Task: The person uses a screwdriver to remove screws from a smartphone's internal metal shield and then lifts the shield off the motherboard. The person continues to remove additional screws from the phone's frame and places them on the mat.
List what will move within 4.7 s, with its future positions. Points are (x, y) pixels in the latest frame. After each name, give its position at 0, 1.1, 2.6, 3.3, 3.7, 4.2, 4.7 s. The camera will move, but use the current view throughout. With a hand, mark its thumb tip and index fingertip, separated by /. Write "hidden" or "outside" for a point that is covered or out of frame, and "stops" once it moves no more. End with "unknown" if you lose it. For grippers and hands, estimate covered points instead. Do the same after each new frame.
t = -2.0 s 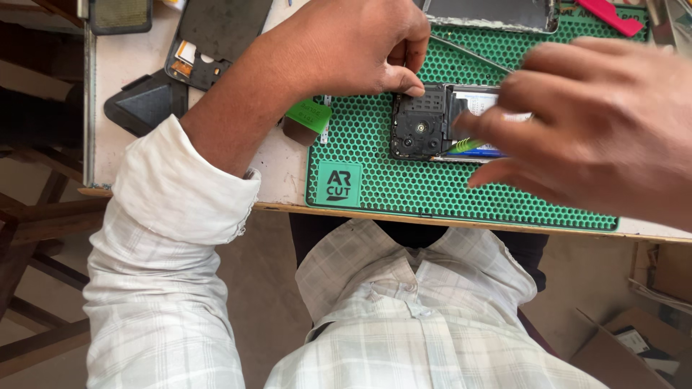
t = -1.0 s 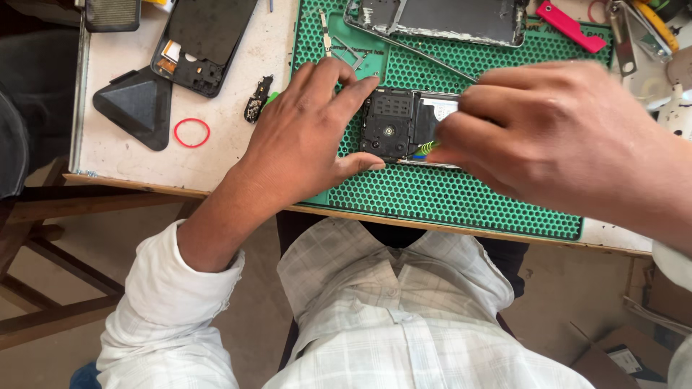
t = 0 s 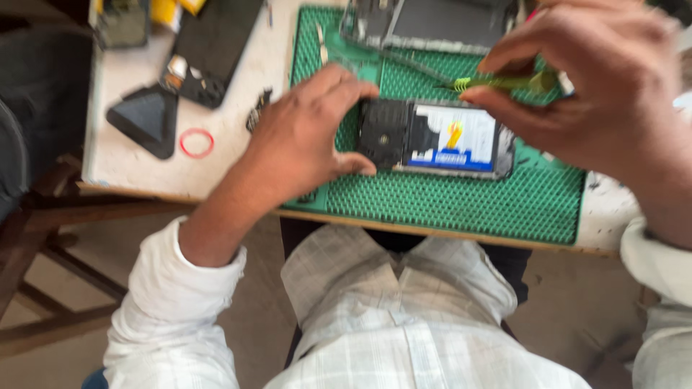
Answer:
green screwdriver: (492, 83) (420, 116) outside (398, 50) (401, 56) stops
black motherboard shield: (385, 132) (386, 129) (372, 22) (358, 49) (359, 50) (357, 54) (358, 48)
left hand: (368, 174)/(369, 91) (371, 171)/(382, 88) (339, 79)/outside (325, 67)/(321, 48) (326, 63)/(323, 47) (333, 86)/(344, 44) (337, 80)/(348, 31)
right hand: (472, 101)/(493, 74) (404, 160)/(399, 94) (382, 23)/outside (392, 59)/(389, 31) (398, 56)/(390, 28) (403, 58)/(388, 30) (397, 53)/(388, 24)

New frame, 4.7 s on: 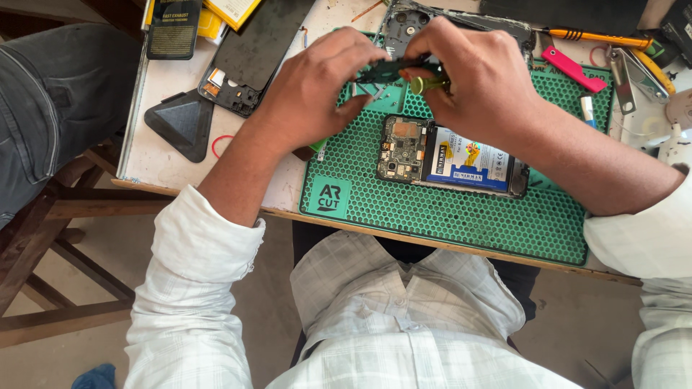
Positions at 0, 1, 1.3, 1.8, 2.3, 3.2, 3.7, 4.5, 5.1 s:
green screwdriver: (429, 83) (586, 45) (586, 57) (622, 32) (531, 122) (448, 156) (455, 154) (457, 152) (626, 48)
black motherboard shield: (387, 71) (537, 68) (547, 96) stops
thin gray plastic phone frame: (449, 38) (449, 38) (458, 55) (464, 30) (481, 114) (447, 149) (445, 149) (446, 150) (457, 156)
left hand: (364, 99)/(381, 56) (366, 78)/(379, 50) (375, 78)/(381, 60) (375, 65)/(367, 56) (411, 154)/(411, 138) (391, 188)/(387, 113) (391, 190)/(390, 119) (389, 196)/(396, 104) (392, 195)/(395, 109)
right hand: (424, 78)/(419, 51) (567, 60)/(566, 29) (568, 76)/(577, 50) (581, 63)/(619, 43) (481, 169)/(519, 55) (422, 199)/(436, 110) (428, 201)/(441, 111) (430, 200)/(442, 110) (552, 100)/(584, 53)

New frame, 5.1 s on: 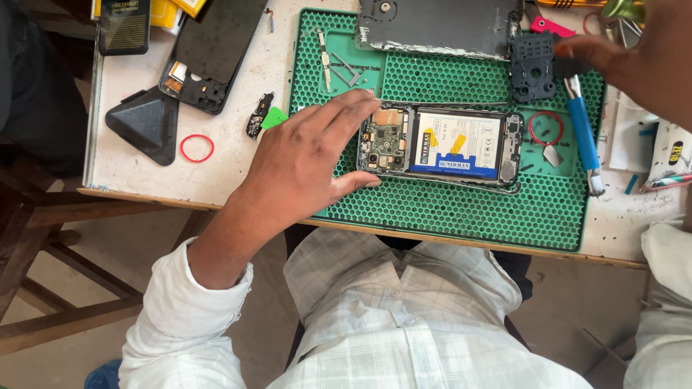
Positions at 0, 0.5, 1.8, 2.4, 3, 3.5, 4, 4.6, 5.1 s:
green screwdriver: (624, 10) (570, 48) (501, 89) (410, 157) (406, 200) (411, 264) (449, 140) (436, 143) (435, 153)
black motherboard shield: (534, 67) (530, 71) (464, 86) (371, 138) (374, 139) (394, 134) stops
thin gray plastic phone frame: (439, 145) (440, 145) (291, 38) (305, 42) (324, 47) (438, 121) (433, 140) stops
left hand: (375, 188)/(370, 96) (377, 189)/(360, 75) (289, 104)/(227, 51) (309, 105)/(235, 51) (321, 112)/(248, 55) (377, 174)/(346, 76) (378, 190)/(377, 99) (382, 177)/(369, 104) (375, 168)/(394, 93)
right hand: (544, 74)/(577, 19) (531, 114)/(536, 24) (481, 132)/(483, 56) (395, 176)/(377, 126) (411, 182)/(385, 133) (409, 222)/(427, 210) (419, 187)/(431, 85) (417, 190)/(421, 99) (414, 191)/(422, 98)

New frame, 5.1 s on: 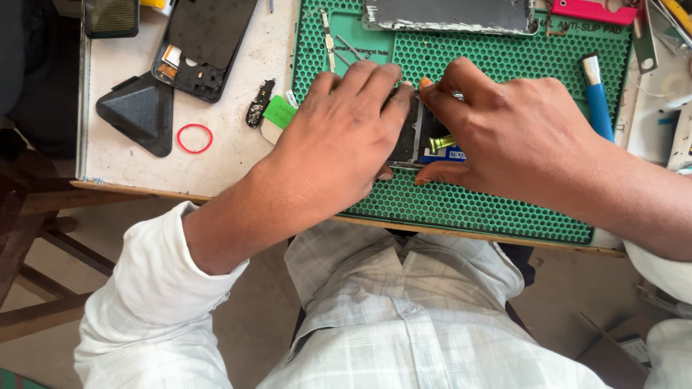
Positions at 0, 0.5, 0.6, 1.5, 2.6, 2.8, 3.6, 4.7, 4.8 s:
green screwdriver: (443, 143) (541, 146) (536, 143) (535, 138) (580, 162) (566, 179) (571, 197) (557, 208) (558, 209)
thin gray plastic phone frame: (438, 130) (448, 133) stops
left hand: (382, 158)/(402, 81) (385, 169)/(407, 91) (391, 173)/(416, 90) (450, 176)/(459, 85) (490, 185)/(505, 87) (491, 182)/(504, 87) (504, 183)/(510, 89) (498, 186)/(510, 85) (496, 183)/(507, 86)
right hand: (421, 182)/(431, 86) (501, 192)/(518, 90) (503, 189)/(518, 94) (504, 189)/(515, 92) (536, 184)/(561, 155) (542, 183)/(554, 166) (536, 186)/(547, 165) (540, 188)/(545, 171) (537, 188)/(545, 170)

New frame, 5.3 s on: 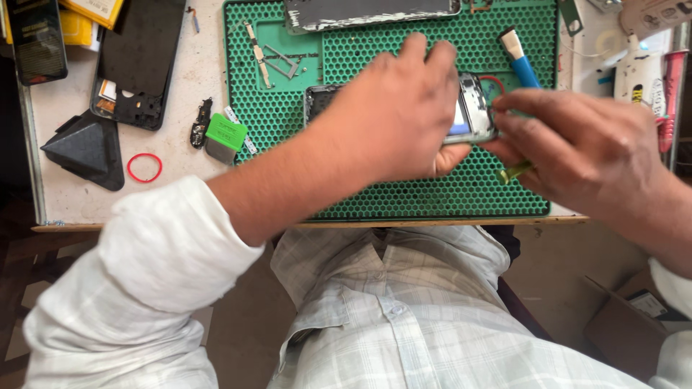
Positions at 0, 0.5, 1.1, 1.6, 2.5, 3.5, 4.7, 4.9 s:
green screwdriver: (518, 171) (522, 147) (500, 170) (488, 188) (491, 192) (490, 179) (501, 166) (512, 154)
black motherboard shield: (321, 106) hidden hidden (321, 116) (319, 124) stops
thin gray plastic phone frame: (405, 113) (470, 93) (463, 101) (398, 122) stops
opened smartphone with battery: (405, 113) (468, 91) (462, 100) (398, 122) stops
left hand: (458, 150)/(424, 93) (417, 112)/(417, 99) (427, 114)/(425, 93) (432, 165)/(426, 78) (441, 179)/(436, 68) (428, 167)/(421, 64) stops
right hand: (484, 151)/(506, 125) (494, 98)/(513, 86) (479, 122)/(486, 96) (479, 164)/(478, 147) (469, 169)/(477, 151) (466, 169)/(447, 118) (461, 162)/(478, 109) (476, 140)/(490, 102)

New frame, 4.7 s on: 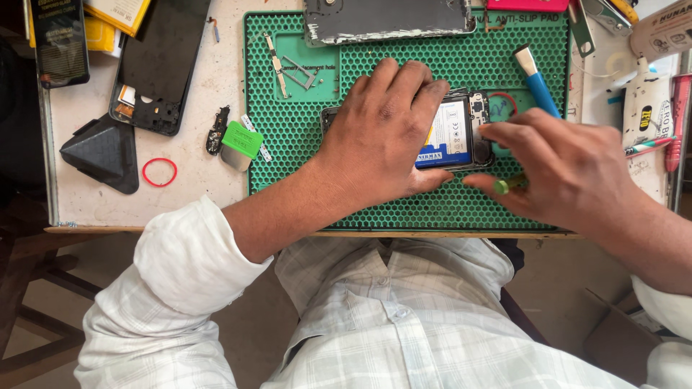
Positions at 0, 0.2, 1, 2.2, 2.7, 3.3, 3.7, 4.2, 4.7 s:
green screwdriver: (512, 184) (523, 173) (533, 165) (494, 104) (489, 81) (542, 45) (549, 34) (561, 13) (407, 10)
left hand: (440, 178)/(437, 85) (441, 182)/(438, 86) (503, 288)/(529, 246) unknown
right hand: (473, 179)/(491, 129) (488, 158)/(503, 123) (506, 142)/(511, 112) (490, 107)/(504, 67) (500, 106)/(487, 60) (527, 61)/(537, 12) (528, 55)/(543, 5) (541, 30)/outside (406, 9)/outside

